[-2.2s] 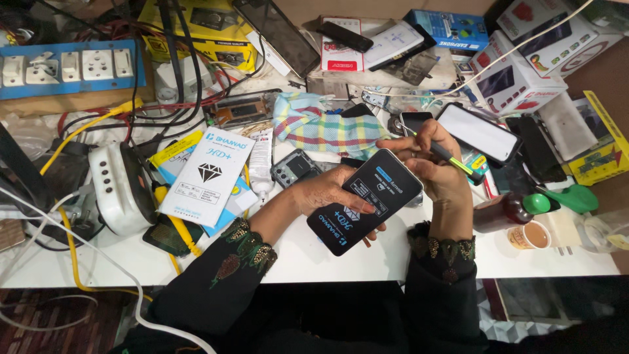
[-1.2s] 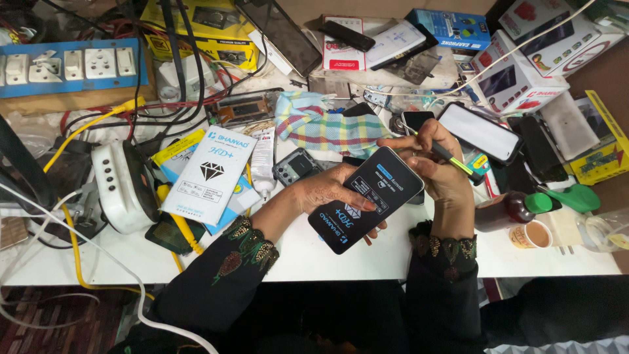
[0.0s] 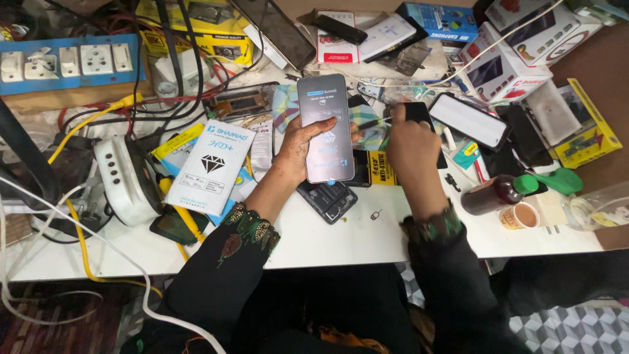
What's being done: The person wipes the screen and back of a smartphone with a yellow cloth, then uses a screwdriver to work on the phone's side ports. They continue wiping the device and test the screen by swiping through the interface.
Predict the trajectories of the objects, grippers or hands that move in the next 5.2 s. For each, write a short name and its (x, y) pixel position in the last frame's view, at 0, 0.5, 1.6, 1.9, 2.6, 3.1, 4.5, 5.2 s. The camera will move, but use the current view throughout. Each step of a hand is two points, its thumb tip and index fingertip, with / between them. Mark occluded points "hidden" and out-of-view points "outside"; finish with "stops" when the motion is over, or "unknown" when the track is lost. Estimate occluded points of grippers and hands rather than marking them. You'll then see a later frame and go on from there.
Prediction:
smartphone with printed screen film: (326, 128) (330, 132) (333, 135) (333, 137) (337, 142) (344, 153) (330, 114) (329, 113)
left hand: (333, 122)/(339, 112) (337, 126)/(344, 118) (342, 129)/(348, 119) (344, 132)/(348, 121) (332, 114)/(348, 122) (311, 104)/(358, 128) (334, 119)/(348, 118) (335, 120)/(346, 118)
right hand: (396, 134)/(400, 118) (382, 229)/(398, 239) (440, 271)/(445, 270) (430, 256)/(440, 259) (360, 171)/(345, 143) (347, 160)/(336, 144) (479, 210)/(494, 211) (514, 234)/(563, 234)

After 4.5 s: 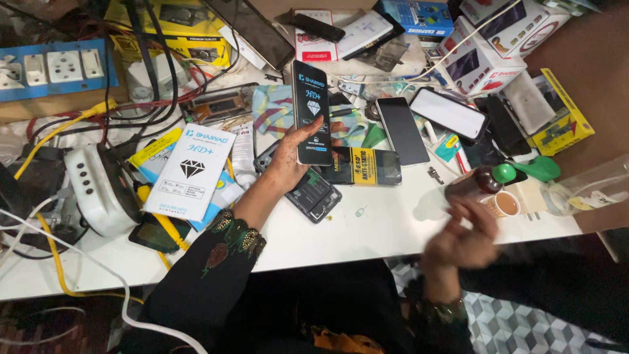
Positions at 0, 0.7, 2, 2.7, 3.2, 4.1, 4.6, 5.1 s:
right hand: (462, 202)/(477, 202) (497, 224)/(542, 220) (524, 314)/(500, 286) (456, 270)/(406, 214) (347, 231)/(350, 211) (359, 212)/(348, 209) (364, 205)/(357, 195) (364, 125)/(367, 115)

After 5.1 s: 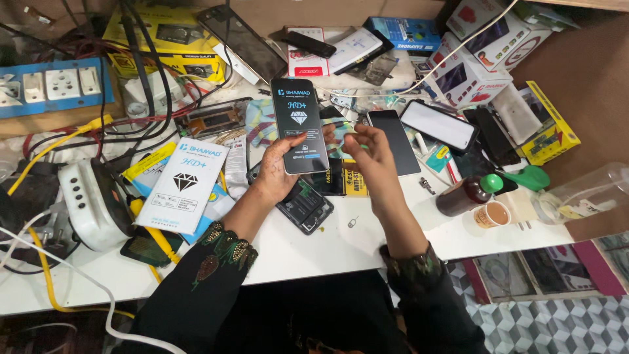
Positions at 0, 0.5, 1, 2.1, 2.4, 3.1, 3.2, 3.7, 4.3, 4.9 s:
left hand: (299, 134)/(320, 124) (309, 146)/(319, 137) (306, 141)/(310, 129) (302, 133)/(284, 99) (302, 133)/(280, 98) (302, 132)/(277, 99) (302, 132)/(278, 99) (302, 137)/(276, 98) (279, 117)/(270, 96) (280, 115)/(277, 95)
right hand: (349, 139)/(354, 129) (335, 136)/(325, 141) (319, 156)/(319, 146) (337, 150)/(327, 134) (334, 152)/(328, 132) (332, 149)/(325, 136) (331, 150)/(325, 136) (332, 158)/(325, 137) (314, 177)/(300, 168) (331, 151)/(324, 128)

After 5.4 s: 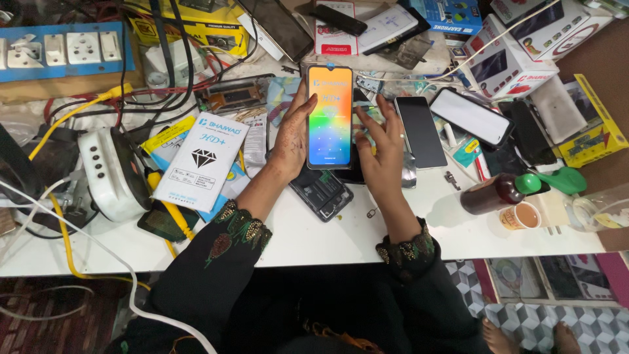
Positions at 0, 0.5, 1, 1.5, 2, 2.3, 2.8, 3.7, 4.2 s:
smartphone with printed screen film: (329, 117) (340, 128) (337, 125) stops
left hand: (313, 97)/(310, 78) (325, 113)/(327, 85) (323, 109)/(323, 83) (319, 107)/(321, 82) (316, 103)/(320, 84) (315, 104)/(320, 83) (315, 102)/(323, 78) (315, 101)/(319, 79) (314, 101)/(319, 79)
right hand: (361, 136)/(357, 110) (334, 144)/(335, 115) (372, 131)/(370, 120) (376, 135)/(375, 129) (375, 127)/(375, 128) (371, 132)/(368, 127) (367, 129)/(371, 130) (381, 140)/(380, 128) (383, 137)/(376, 129)

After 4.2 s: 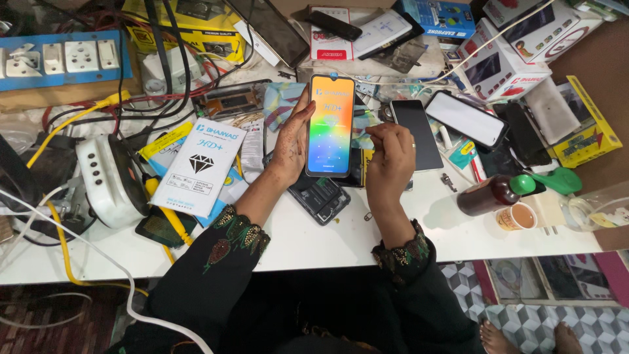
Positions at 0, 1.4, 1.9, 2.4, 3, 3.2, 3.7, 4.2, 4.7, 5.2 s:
smartphone with printed screen film: (330, 126) (329, 124) (326, 122) (318, 115) (322, 119) (322, 118) (317, 114) (318, 114) (319, 114) (333, 125)
left hand: (310, 105)/(314, 83) (310, 105)/(312, 83) (302, 103)/(307, 83) (291, 99)/(298, 78) (298, 103)/(304, 81) (296, 102)/(302, 79) (288, 98)/(297, 73) (291, 98)/(297, 74) (293, 100)/(299, 77) (311, 111)/(312, 83)
right hand: (378, 139)/(371, 132) (371, 141)/(365, 131) (362, 142)/(354, 128) (337, 172)/(326, 166) (357, 137)/(354, 118) (359, 143)/(349, 132) (349, 156)/(336, 153) (354, 154)/(342, 147) (359, 152)/(345, 146) (332, 152)/(322, 128)

